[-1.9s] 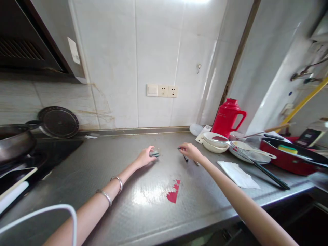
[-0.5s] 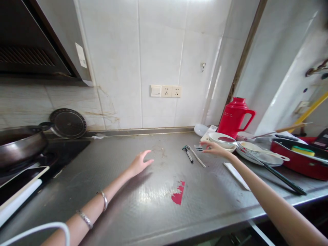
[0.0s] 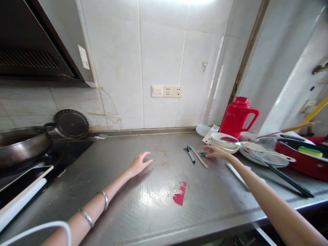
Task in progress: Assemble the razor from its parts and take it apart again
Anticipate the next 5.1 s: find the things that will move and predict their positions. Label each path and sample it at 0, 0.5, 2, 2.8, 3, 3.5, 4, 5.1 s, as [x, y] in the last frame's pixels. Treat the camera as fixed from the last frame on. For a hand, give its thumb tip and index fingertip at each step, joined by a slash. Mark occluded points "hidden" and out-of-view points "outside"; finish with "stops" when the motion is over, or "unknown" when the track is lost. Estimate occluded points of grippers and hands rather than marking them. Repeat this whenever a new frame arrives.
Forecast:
black and silver razor: [191, 155] [191, 155] [191, 155] [191, 155] [191, 155] [191, 155] [187, 153] [153, 158]
left hand: [151, 160]/[151, 154] [146, 160]/[146, 156] [134, 161]/[134, 157] [133, 163]/[132, 157] [133, 163]/[132, 157] [133, 163]/[132, 157] [132, 162]/[131, 156] [157, 154]/[156, 161]

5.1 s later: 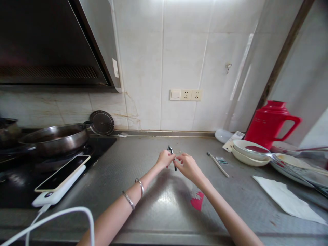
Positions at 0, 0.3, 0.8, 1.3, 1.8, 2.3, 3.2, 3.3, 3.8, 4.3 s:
black and silver razor: [173, 159] [163, 162] [161, 162] [161, 160] [162, 158] [162, 156] [163, 155] [164, 157] [163, 159] [163, 159]
white toothbrush: [218, 165] [218, 165] [218, 165] [217, 163] [215, 161] [184, 157] [168, 160] [169, 162] stops
left hand: [174, 155]/[173, 162] [165, 157]/[164, 162] [165, 159]/[163, 159] [163, 158]/[157, 163] [162, 162]/[160, 164] [164, 161]/[162, 163] [165, 160]/[162, 161] [165, 160]/[162, 161] [153, 153]/[153, 158] [152, 153]/[153, 156]
right hand: [177, 161]/[176, 162] [188, 161]/[186, 163] [211, 162]/[209, 164] [220, 166]/[226, 170] [217, 165]/[221, 171] [184, 161]/[187, 167] [168, 162]/[170, 166] [172, 161]/[174, 166] [216, 157]/[216, 153] [230, 164]/[224, 150]

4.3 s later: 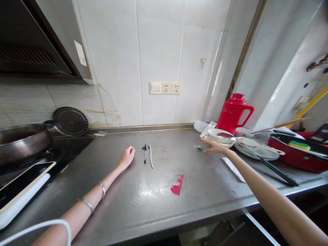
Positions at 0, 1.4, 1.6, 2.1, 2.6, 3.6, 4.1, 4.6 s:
clear razor cartridge case: [199, 148] [158, 149] [155, 150] stops
left hand: [134, 149]/[135, 153] [136, 152]/[137, 156] [136, 152]/[138, 156] [136, 152]/[137, 156] [139, 154]/[139, 156] [148, 159]/[145, 162] [125, 152]/[122, 148] [123, 154]/[120, 150]
right hand: [205, 151]/[201, 140] [160, 153]/[159, 144] [158, 154]/[156, 145] [158, 154]/[156, 146] [161, 151]/[160, 145] [170, 148]/[168, 145] [171, 149]/[170, 146] [171, 148]/[171, 144]

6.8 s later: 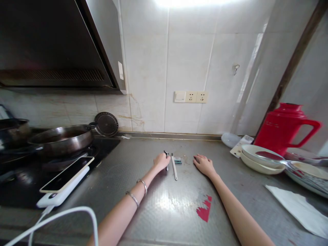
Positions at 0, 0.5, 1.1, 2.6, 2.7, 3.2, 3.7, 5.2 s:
white toothbrush: [174, 167] [174, 167] [174, 167] [174, 167] [174, 167] [174, 165] [173, 163] [182, 151]
right hand: [195, 160]/[194, 157] [195, 160]/[194, 157] [195, 160]/[194, 157] [186, 157]/[187, 159] [181, 160]/[183, 164] [173, 168]/[176, 170] [175, 168]/[176, 170] [186, 152]/[183, 152]

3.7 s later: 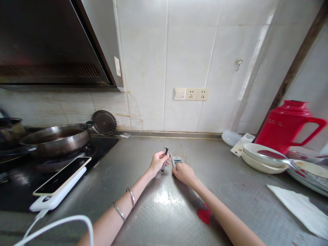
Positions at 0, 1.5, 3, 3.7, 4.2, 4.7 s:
white toothbrush: [173, 163] [182, 151] [181, 151] [181, 151] [179, 153] [183, 151]
right hand: [175, 168]/[176, 170] [186, 152]/[183, 152] stops

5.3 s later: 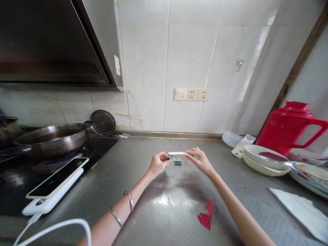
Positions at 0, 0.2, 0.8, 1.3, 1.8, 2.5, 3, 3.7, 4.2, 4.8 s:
white toothbrush: [181, 153] [179, 154] [184, 153] [180, 154] [186, 153] [188, 150] [185, 148] [177, 168] [179, 162] [174, 166]
left hand: [173, 162]/[168, 161] [173, 163]/[168, 162] [173, 162]/[168, 161] [174, 163]/[169, 162] [172, 161]/[168, 160] [172, 160]/[168, 159] [166, 152]/[168, 156] [165, 155]/[167, 162] stops
right hand: [186, 155]/[183, 154] [186, 155]/[182, 154] [187, 155]/[184, 154] [187, 155]/[183, 153] [189, 154]/[186, 153] [192, 153]/[188, 153] [185, 153]/[183, 150] [179, 180]/[179, 166] [178, 177]/[180, 165] [175, 176]/[176, 164]

